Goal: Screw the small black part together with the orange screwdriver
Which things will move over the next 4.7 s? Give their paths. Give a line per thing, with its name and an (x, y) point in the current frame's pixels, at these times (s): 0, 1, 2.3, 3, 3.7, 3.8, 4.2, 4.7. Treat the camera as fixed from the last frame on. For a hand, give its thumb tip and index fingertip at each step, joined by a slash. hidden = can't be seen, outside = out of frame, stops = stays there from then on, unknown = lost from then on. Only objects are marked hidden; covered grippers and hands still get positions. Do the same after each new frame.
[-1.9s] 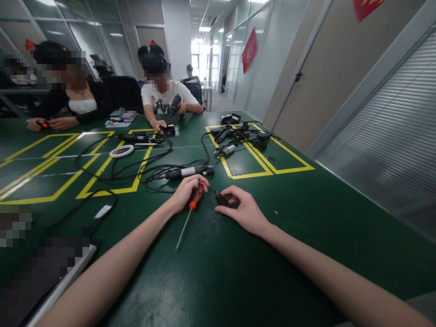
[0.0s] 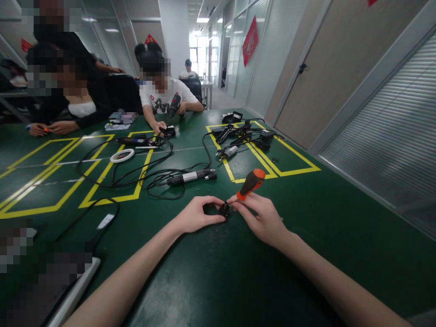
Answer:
orange and black screwdriver: (247, 189) (238, 184) (233, 191) (242, 183) (242, 182) (242, 182) (240, 184) (238, 188)
right hand: (234, 203)/(225, 208) (230, 201)/(226, 201) (229, 203)/(228, 210) (230, 195)/(230, 183) (233, 193)/(240, 164) (237, 186)/(239, 168) (248, 175)/(231, 174) (239, 176)/(226, 181)

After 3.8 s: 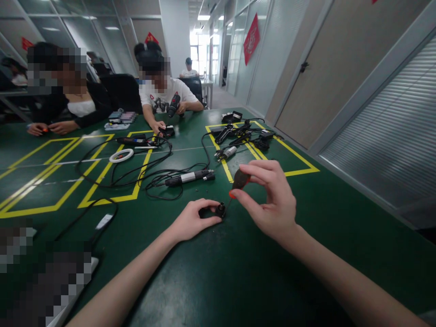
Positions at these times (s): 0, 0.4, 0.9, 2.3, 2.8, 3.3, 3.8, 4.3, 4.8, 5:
orange and black screwdriver: (238, 183) (236, 186) (233, 190) (232, 174) (229, 181) (226, 184) (228, 184) (231, 179) (231, 180) (231, 183)
left hand: (221, 220)/(222, 208) (221, 220)/(223, 208) (221, 220)/(223, 209) (222, 223)/(224, 211) (223, 222)/(224, 213) (219, 222)/(220, 212) (208, 217)/(219, 209) (211, 217)/(219, 212) (213, 215)/(220, 211) (212, 212)/(220, 211)
right hand: (233, 188)/(235, 170) (244, 177)/(227, 176) (235, 179)/(222, 184) (226, 158)/(232, 184) (226, 162)/(225, 183) (223, 162)/(224, 186) (224, 161)/(223, 194) (224, 162)/(229, 187) (223, 163)/(227, 189) (228, 163)/(227, 182)

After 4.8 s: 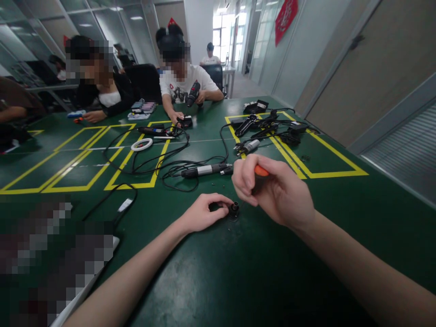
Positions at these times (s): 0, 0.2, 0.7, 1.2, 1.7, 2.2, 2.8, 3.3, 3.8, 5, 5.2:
orange and black screwdriver: (259, 177) (258, 180) (255, 179) (253, 178) (256, 176) (256, 178) (252, 178) (250, 179) (251, 177) (253, 175) (257, 175)
left hand: (228, 211)/(236, 207) (228, 208)/(236, 207) (231, 203)/(235, 207) stops
right hand: (250, 156)/(252, 187) (257, 156)/(253, 179) (253, 155)/(248, 174) (248, 161)/(247, 177) (250, 155)/(248, 181) (254, 150)/(243, 184) (257, 154)/(243, 171) (254, 158)/(244, 173) (254, 153)/(245, 178) (254, 153)/(247, 175) (259, 146)/(248, 176)

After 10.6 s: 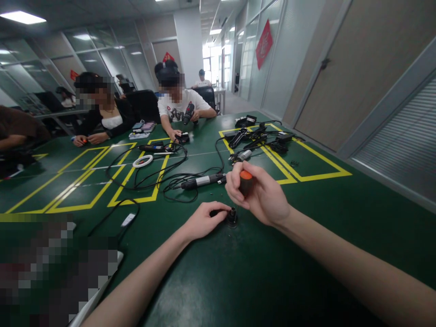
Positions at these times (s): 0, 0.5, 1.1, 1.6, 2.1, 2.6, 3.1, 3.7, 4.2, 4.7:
right hand: (239, 161)/(239, 186) (242, 158)/(237, 183) (243, 162)/(238, 176) (244, 158)/(232, 183) (241, 158)/(236, 188) (242, 158)/(237, 187) (243, 160)/(241, 188) (242, 161)/(241, 181) (240, 164)/(237, 186) (241, 161)/(241, 187)

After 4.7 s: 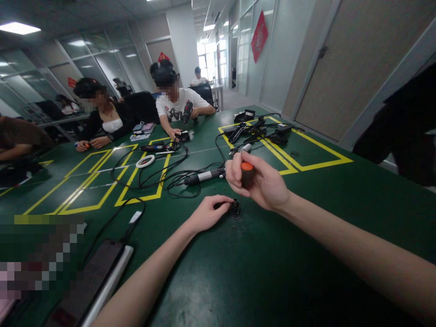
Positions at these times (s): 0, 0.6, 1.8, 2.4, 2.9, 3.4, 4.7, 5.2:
right hand: (239, 151)/(241, 177) (240, 147)/(239, 177) (236, 150)/(238, 170) (236, 149)/(239, 175) (236, 150)/(240, 179) (239, 147)/(239, 175) (239, 148)/(240, 167) (239, 152)/(241, 173)

